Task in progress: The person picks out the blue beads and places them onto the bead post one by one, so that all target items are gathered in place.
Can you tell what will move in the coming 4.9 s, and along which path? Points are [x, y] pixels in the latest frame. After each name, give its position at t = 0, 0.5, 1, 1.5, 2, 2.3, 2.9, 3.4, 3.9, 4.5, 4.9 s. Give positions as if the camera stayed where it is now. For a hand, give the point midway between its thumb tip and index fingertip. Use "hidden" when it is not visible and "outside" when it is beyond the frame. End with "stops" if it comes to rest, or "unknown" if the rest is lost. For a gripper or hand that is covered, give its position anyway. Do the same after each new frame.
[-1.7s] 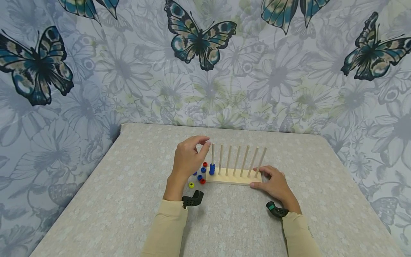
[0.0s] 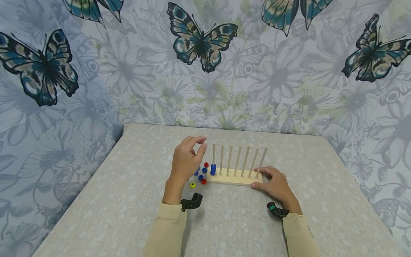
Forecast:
left hand: [200, 142] [196, 144] [194, 149] [192, 155] [191, 161] [190, 165] [191, 170] stops

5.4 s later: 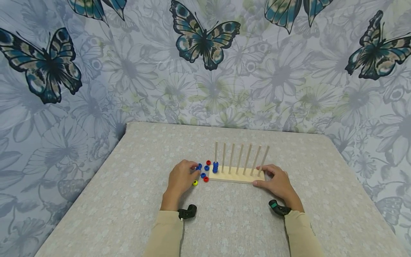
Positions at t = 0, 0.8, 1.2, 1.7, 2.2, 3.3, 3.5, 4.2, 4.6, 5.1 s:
blue bead: [198, 168] [198, 165] [199, 164] [199, 163] [200, 163] [198, 155] [198, 154] [198, 142] [203, 136] [209, 135]
left hand: [194, 169] [195, 165] [195, 165] [195, 164] [196, 163] [194, 156] [194, 154] [193, 142] [198, 136] [204, 136]

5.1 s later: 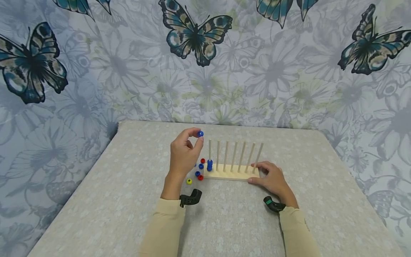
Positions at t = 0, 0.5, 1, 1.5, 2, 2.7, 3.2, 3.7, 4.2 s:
blue bead: [201, 133] [205, 134] [205, 136] [207, 137] [209, 138] [209, 138] stops
left hand: [196, 134] [201, 135] [201, 135] [203, 136] [204, 137] [206, 138] stops

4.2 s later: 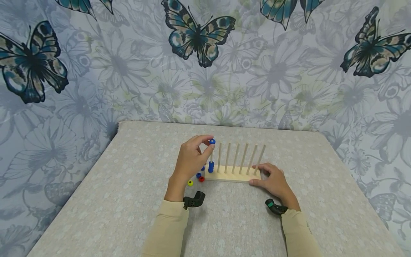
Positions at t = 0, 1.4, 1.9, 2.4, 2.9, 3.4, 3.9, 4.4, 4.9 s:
blue bead: [213, 142] [211, 161] stops
left hand: [209, 142] [203, 139] [200, 142] [196, 146] [193, 151] [191, 156] [191, 160] [191, 163] [191, 165]

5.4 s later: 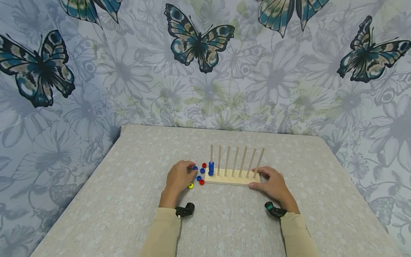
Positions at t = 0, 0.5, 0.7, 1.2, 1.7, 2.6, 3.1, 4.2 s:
blue bead: [195, 168] [195, 168] [195, 167] [195, 168] [195, 167] [195, 164] [194, 160] [194, 153]
left hand: [191, 168] [191, 168] [191, 168] [192, 168] [192, 168] [191, 165] [191, 161] [190, 152]

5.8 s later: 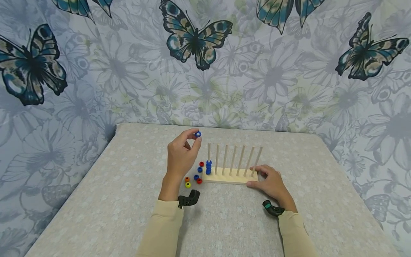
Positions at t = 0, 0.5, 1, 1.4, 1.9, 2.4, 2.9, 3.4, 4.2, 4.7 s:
blue bead: [198, 134] [203, 136] [207, 138] [207, 139] [208, 140] [209, 141] stops
left hand: [195, 134] [200, 136] [203, 139] [204, 140] [204, 140] [205, 141] stops

